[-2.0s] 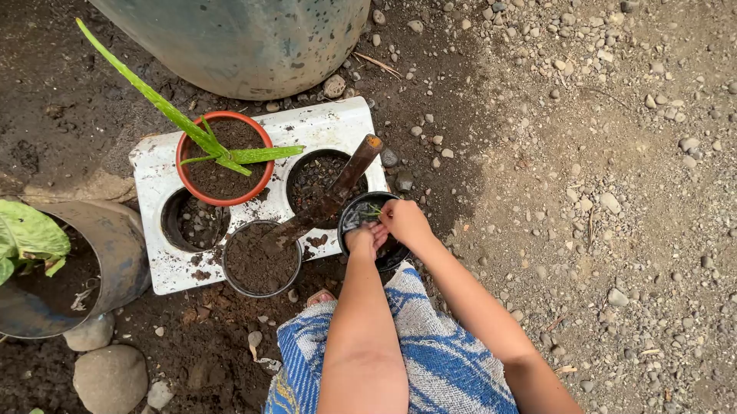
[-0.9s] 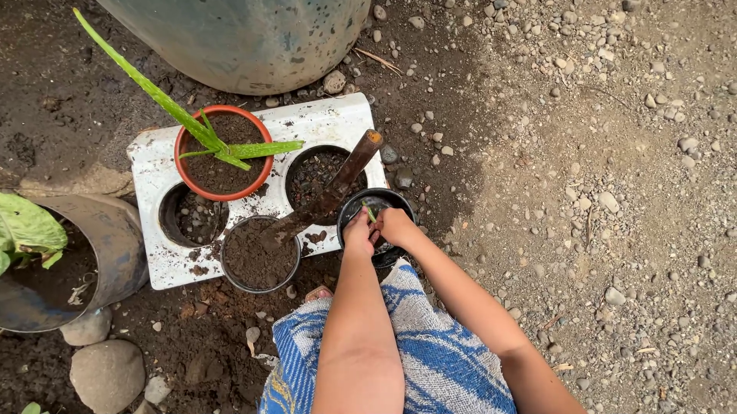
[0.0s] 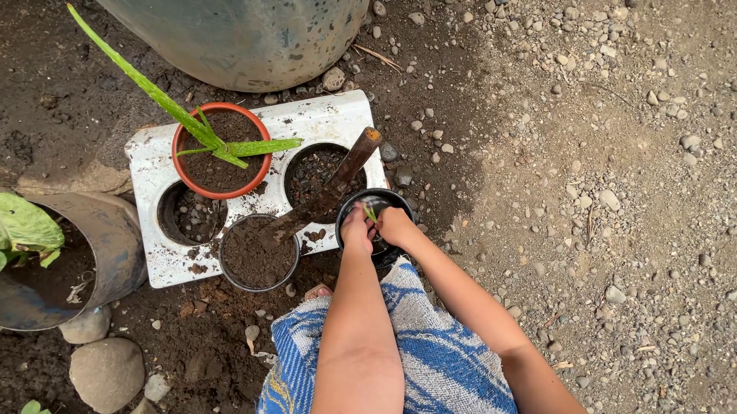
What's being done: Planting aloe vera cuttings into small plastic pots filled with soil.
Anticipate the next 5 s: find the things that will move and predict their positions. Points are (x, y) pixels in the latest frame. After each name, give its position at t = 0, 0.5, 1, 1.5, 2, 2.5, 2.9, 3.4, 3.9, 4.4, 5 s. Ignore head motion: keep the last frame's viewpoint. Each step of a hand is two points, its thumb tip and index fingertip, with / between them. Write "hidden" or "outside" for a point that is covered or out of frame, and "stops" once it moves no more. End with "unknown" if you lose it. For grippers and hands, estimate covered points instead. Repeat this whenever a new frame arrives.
small green aloe vera cutting: (371, 214) (370, 220) (366, 214) (370, 199) (369, 209) (372, 219) (382, 214) (376, 165) (371, 188) (364, 207) (378, 199)
left hand: (358, 203)/(363, 206) (369, 218)/(367, 217) (361, 214)/(363, 216) (367, 207)/(359, 192) (367, 208)/(367, 203) (366, 213)/(371, 204) (380, 204)/(382, 200) (378, 161)/(378, 150) (359, 183)/(351, 161) (338, 196)/(347, 178) (369, 212)/(367, 185)
right hand: (381, 226)/(379, 226) (377, 224)/(377, 226) (378, 225)/(372, 225) (387, 202)/(387, 198) (380, 218)/(380, 214) (370, 201)/(363, 198) (391, 201)/(384, 191) (419, 157)/(408, 139) (380, 191)/(374, 178) (380, 223)/(381, 202) (392, 209)/(391, 196)

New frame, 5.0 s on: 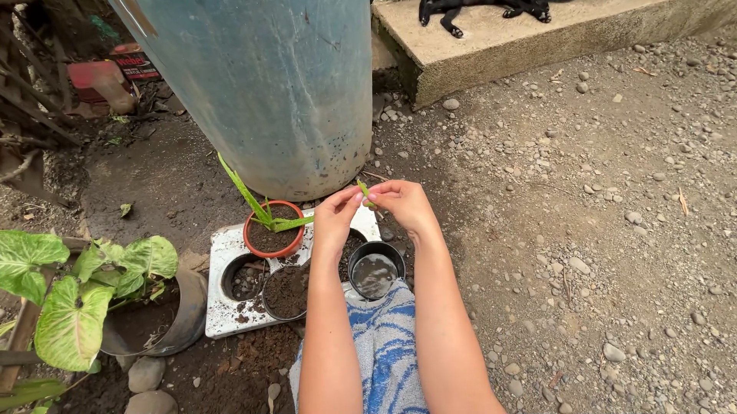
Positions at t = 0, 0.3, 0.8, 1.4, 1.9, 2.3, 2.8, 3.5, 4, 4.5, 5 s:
left hand: (360, 196)/(360, 188) (354, 191)/(356, 186) (347, 188)/(351, 182) (346, 184)/(348, 185) (343, 183)/(345, 183) stops
right hand: (371, 195)/(372, 192) (372, 195)/(369, 192) (371, 197)/(368, 197) (375, 192)/(368, 199) (376, 191)/(370, 203) (378, 189)/(374, 207) (381, 186)/(377, 207) (377, 193)/(376, 204) (387, 184)/(384, 190) (378, 189)/(373, 190) (367, 209)/(368, 205)

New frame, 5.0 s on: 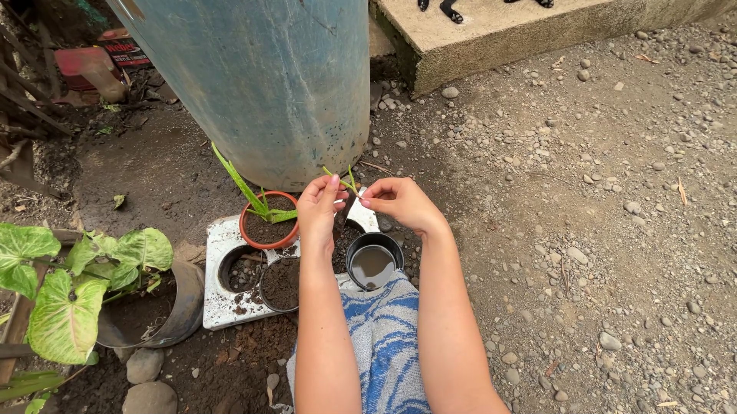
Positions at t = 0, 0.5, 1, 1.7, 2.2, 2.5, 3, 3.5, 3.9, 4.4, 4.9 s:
left hand: (335, 177)/(337, 179) (334, 177)/(336, 178) (337, 177)/(339, 178) (348, 185)/(343, 180) (350, 187)/(345, 181) (351, 187)/(341, 171) (351, 186)/(349, 176) stops
right hand: (364, 205)/(365, 201) (370, 207)/(365, 198) (369, 188)/(367, 185) (364, 195)/(363, 192) (361, 194)/(362, 191) (359, 194)/(362, 192) (361, 190)/(362, 190) (360, 191)/(363, 188) (364, 187)/(364, 187) stops

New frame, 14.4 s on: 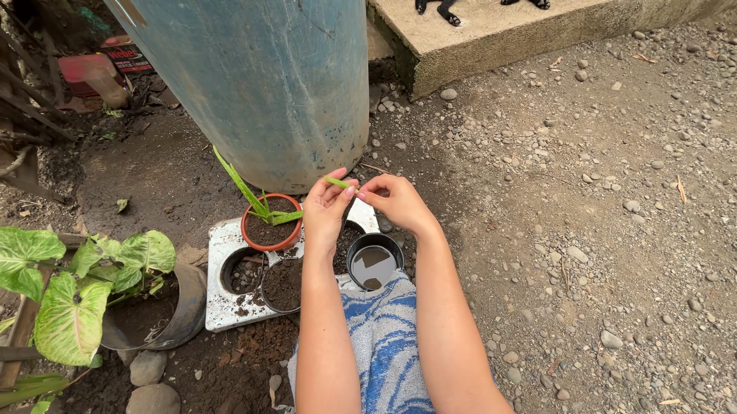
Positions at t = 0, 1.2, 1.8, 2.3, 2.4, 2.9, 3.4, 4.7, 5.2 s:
small green aloe vera cutting: (343, 185) (344, 186) (346, 188) (357, 184) (360, 187) (364, 188) (361, 187) (348, 205) (348, 205)
left hand: (352, 188)/(345, 170) (354, 191)/(344, 169) (355, 192)/(349, 176) (361, 192)/(366, 180) (364, 195)/(370, 182) (362, 192)/(367, 190) (360, 193)/(361, 191) (362, 198)/(360, 195) (363, 199)/(359, 197)
right hand: (359, 196)/(362, 196) (378, 177)/(378, 177) (374, 179)/(378, 178) (368, 176)/(366, 166) (368, 177)/(366, 166) (367, 179)/(369, 176) (370, 183)/(368, 178) (371, 196)/(372, 190) (370, 200)/(373, 197)

